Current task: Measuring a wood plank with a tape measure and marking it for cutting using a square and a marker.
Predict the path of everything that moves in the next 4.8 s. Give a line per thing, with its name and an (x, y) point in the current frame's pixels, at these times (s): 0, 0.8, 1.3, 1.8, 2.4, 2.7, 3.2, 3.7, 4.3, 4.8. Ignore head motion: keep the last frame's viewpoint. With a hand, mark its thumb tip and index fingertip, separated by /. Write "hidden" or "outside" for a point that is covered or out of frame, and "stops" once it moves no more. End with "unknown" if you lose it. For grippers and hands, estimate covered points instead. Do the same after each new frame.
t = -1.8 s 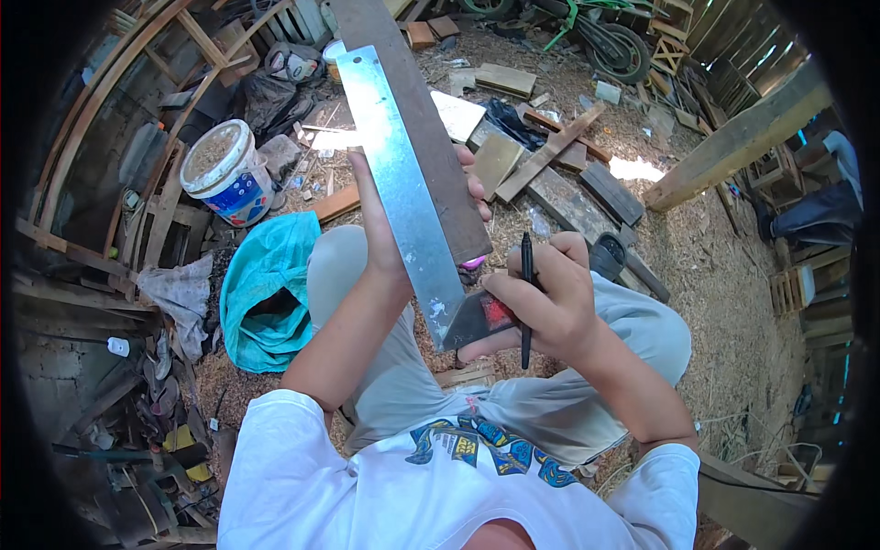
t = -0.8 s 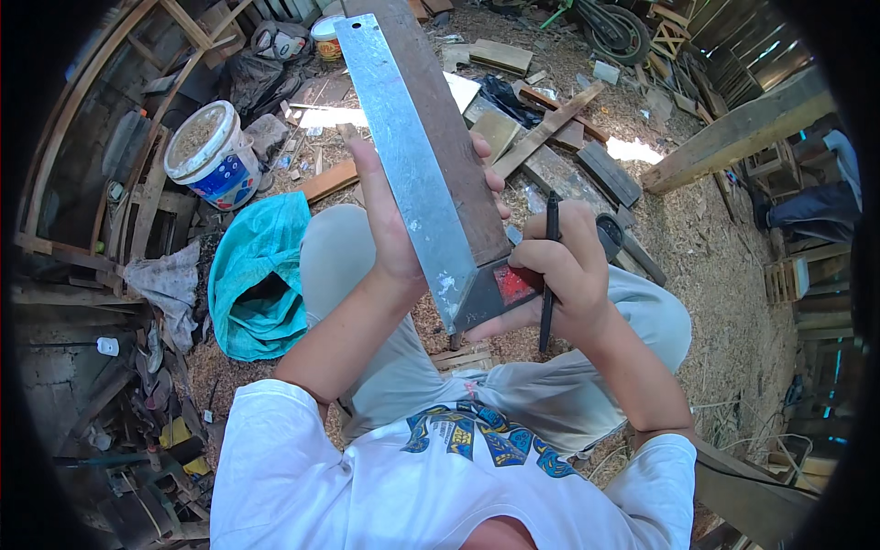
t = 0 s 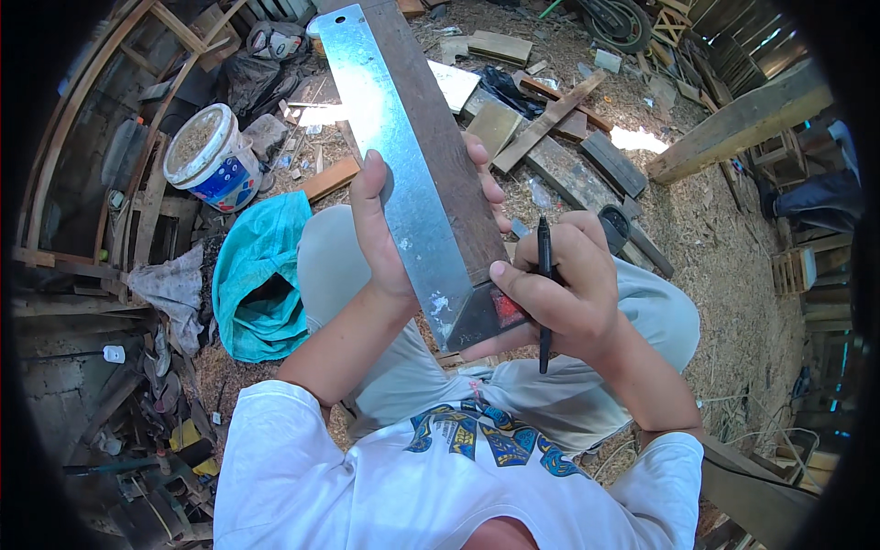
long dark brown wood plank: (439, 137) (443, 138) (441, 127) (450, 110) (487, 79) (473, 88) (444, 124) (461, 136) (449, 139) (445, 143)
large steel try square with black and red handle: (404, 179) (410, 177) (427, 185) (444, 180) (472, 153) (455, 164) (421, 184) (427, 191) (408, 178) (403, 179)
black marker pen: (545, 293) (545, 293) (550, 271) (615, 234) (578, 243) (578, 241) (631, 228) (580, 286) (564, 316) (555, 324)
left hand: (353, 148)/(466, 135) (380, 165)/(471, 141) (419, 152)/(486, 150) (440, 160)/(493, 157) (480, 195)/(480, 136) (463, 187)/(496, 148) (406, 148)/(477, 151) (413, 167)/(494, 170) (391, 179)/(479, 161) (381, 176)/(475, 160)
right hand: (484, 346)/(500, 272) (484, 341)/(505, 276) (491, 328)/(512, 247) (573, 186)/(562, 184) (536, 220)/(538, 224) (542, 219)/(538, 223) (604, 186)/(584, 168) (526, 343)/(541, 257) (531, 336)/(522, 298) (524, 337)/(516, 310)

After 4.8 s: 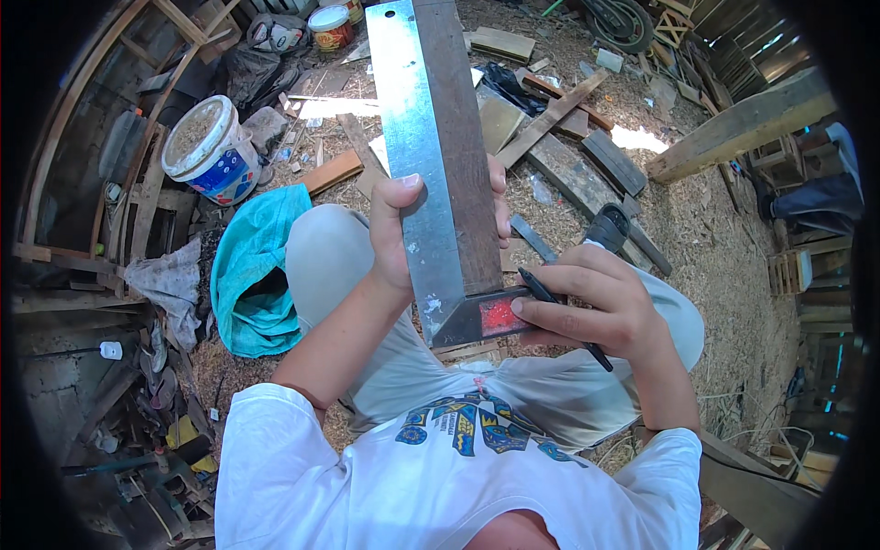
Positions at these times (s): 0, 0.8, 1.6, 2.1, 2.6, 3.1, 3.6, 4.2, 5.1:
long dark brown wood plank: (462, 137) (462, 139) (465, 139) (466, 140) (468, 142) (470, 140) (468, 138) (471, 138) (588, 185)
large steel try square with black and red handle: (418, 172) (418, 173) (424, 176) (426, 177) (428, 177) (429, 177) (429, 177) (434, 181) (530, 248)
black marker pen: (565, 319) (568, 318) (569, 317) (569, 318) (568, 318) (569, 318) (568, 317) (569, 314) (647, 181)
left hand: (398, 169)/(491, 155) (401, 171)/(489, 149) (412, 173)/(494, 158) (412, 174)/(495, 158) (413, 173)/(497, 163) (414, 174)/(497, 165) (417, 173)/(498, 172) (431, 174)/(500, 172) (512, 295)/(531, 237)
right hand: (534, 332)/(528, 305) (539, 335)/(529, 302) (541, 336)/(531, 300) (541, 336)/(532, 302) (541, 338)/(530, 300) (542, 338)/(532, 303) (541, 336)/(529, 298) (544, 337)/(532, 296) (611, 138)/(589, 125)

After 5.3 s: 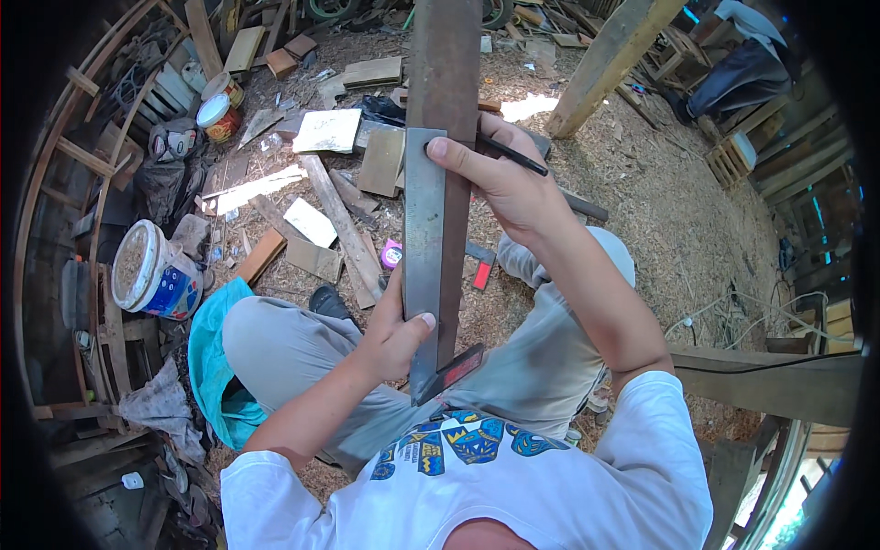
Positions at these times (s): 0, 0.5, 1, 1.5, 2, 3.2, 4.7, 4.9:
long dark brown wood plank: (457, 186) (456, 180) (491, 166) (457, 174) (446, 221) (423, 221) (309, 207) (310, 209)
large steel try square with black and red handle: (424, 268) (450, 267) (495, 250) (447, 264) (406, 276) (383, 269) (291, 241) (290, 244)
black marker pen: (509, 153) (519, 157) (504, 149) (491, 142) (479, 136) (469, 145) (448, 311) (445, 313)
left hand: (425, 317)/(428, 251) (434, 313)/(426, 237) (478, 334)/(435, 236) (448, 318)/(407, 234) (403, 292)/(439, 247) (389, 269)/(418, 220) (289, 250)/(294, 180) (287, 252)/(296, 181)
right hand: (432, 141)/(428, 122) (473, 144)/(455, 130) (524, 164)/(483, 135) (474, 144)/(447, 130) (417, 141)/(424, 128) (429, 137)/(437, 134) (418, 364)/(399, 314) (417, 363)/(402, 314)

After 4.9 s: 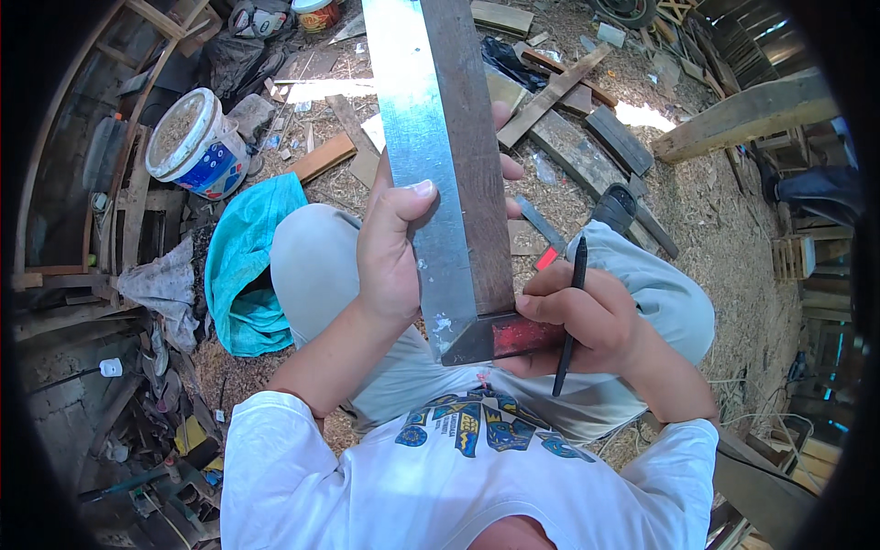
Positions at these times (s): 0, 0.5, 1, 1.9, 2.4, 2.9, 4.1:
large steel try square with black and red handle: (426, 168) (416, 174) (413, 178) (414, 186) (417, 187) stops
left hand: (429, 178)/(457, 96) (386, 182)/(459, 94) (356, 186)/(456, 94) (387, 181)/(462, 102) (398, 179)/(456, 102) (405, 181)/(454, 100) (425, 200)/(454, 106)

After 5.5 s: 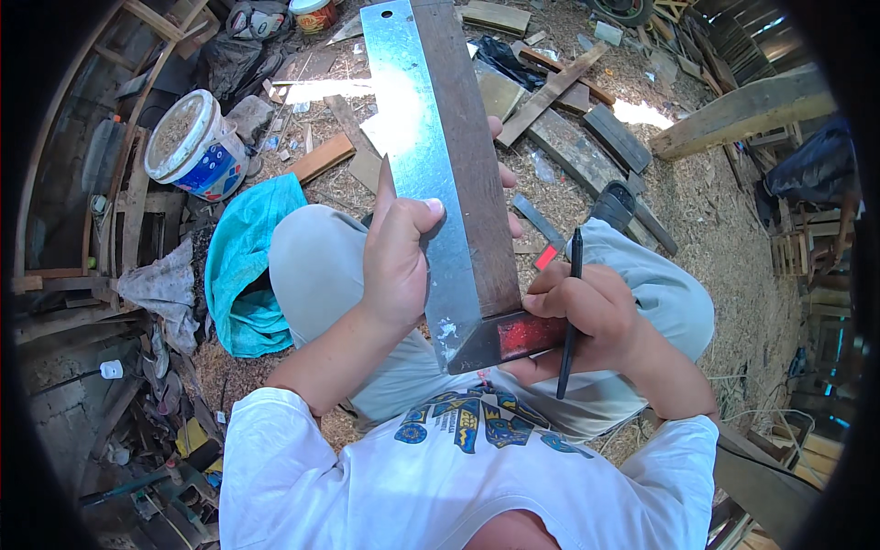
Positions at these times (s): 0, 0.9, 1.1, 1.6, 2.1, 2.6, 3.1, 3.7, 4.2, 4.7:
long dark brown wood plank: (469, 144) (470, 146) (470, 146) (519, 149) (566, 176) (576, 186) (576, 188) (574, 188) (584, 171) (565, 178)
large steel try square with black and red handle: (424, 188) (425, 190) (426, 189) (473, 206) (509, 235) (518, 245) (517, 246) (514, 242) (517, 239) (508, 225)
black marker pen: (571, 313) (571, 310) (572, 308) (660, 230) (681, 199) (680, 192) (683, 189) (679, 199) (661, 236) (588, 336)
left hand: (435, 200)/(451, 112) (440, 199)/(454, 117) (441, 196)/(456, 117) (487, 258)/(498, 166) (499, 306)/(520, 219) (504, 309)/(527, 230) (504, 309)/(526, 233) (501, 312)/(527, 225) (505, 304)/(525, 220) (499, 276)/(513, 197)
right hand: (514, 359)/(539, 303) (518, 354)/(542, 301) (521, 361)/(541, 295) (638, 199)/(629, 155) (643, 150)/(641, 140) (645, 145)/(645, 138) (647, 144)/(648, 143) (646, 158)/(643, 152) (610, 207)/(624, 201) (548, 327)/(561, 308)

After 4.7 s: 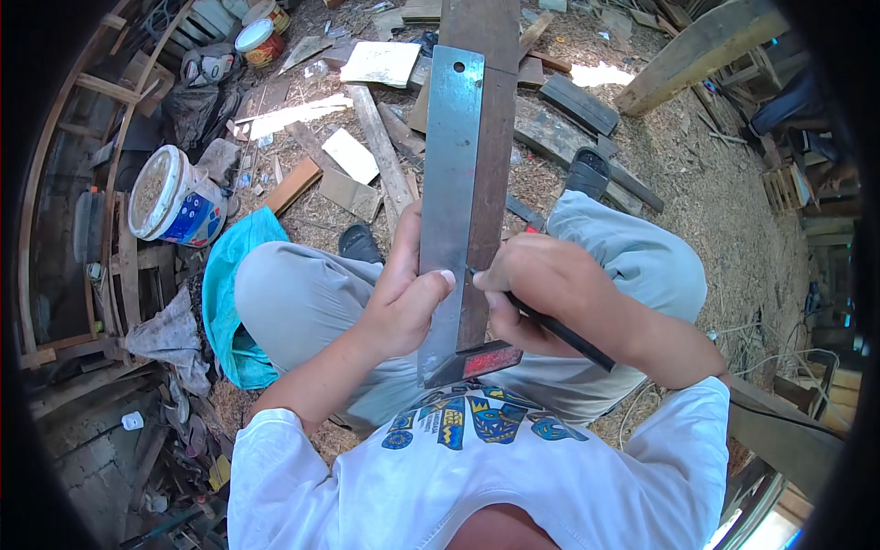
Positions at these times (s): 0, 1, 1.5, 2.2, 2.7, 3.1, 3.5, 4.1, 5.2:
long dark brown wood plank: (495, 158) (469, 164) (466, 165) (471, 167) (485, 161) (515, 169) (521, 174) (458, 125) (372, 134)
large steel try square with black and red handle: (445, 220) (433, 223) (430, 222) (433, 228) (442, 233) (458, 241) (463, 246) (415, 212) (580, 60)
black marker pen: (543, 319) (523, 419) (523, 299) (536, 303) (550, 170) (607, 101) (618, 90) (557, 267) (663, 188)
left hand: (444, 273)/(448, 190) (436, 242)/(450, 177) (436, 241)/(450, 173) (437, 253)/(457, 175) (447, 278)/(461, 201) (456, 305)/(473, 216) (460, 307)/(478, 224) (422, 248)/(443, 166) (347, 188)/(380, 151)
right hand: (501, 317)/(505, 296) (493, 363)/(487, 354) (479, 336)/(483, 324) (480, 313)/(487, 304) (488, 194)/(496, 201) (548, 99)/(543, 121) (560, 86)/(562, 109) (508, 254)/(509, 234) (630, 122)/(609, 140)

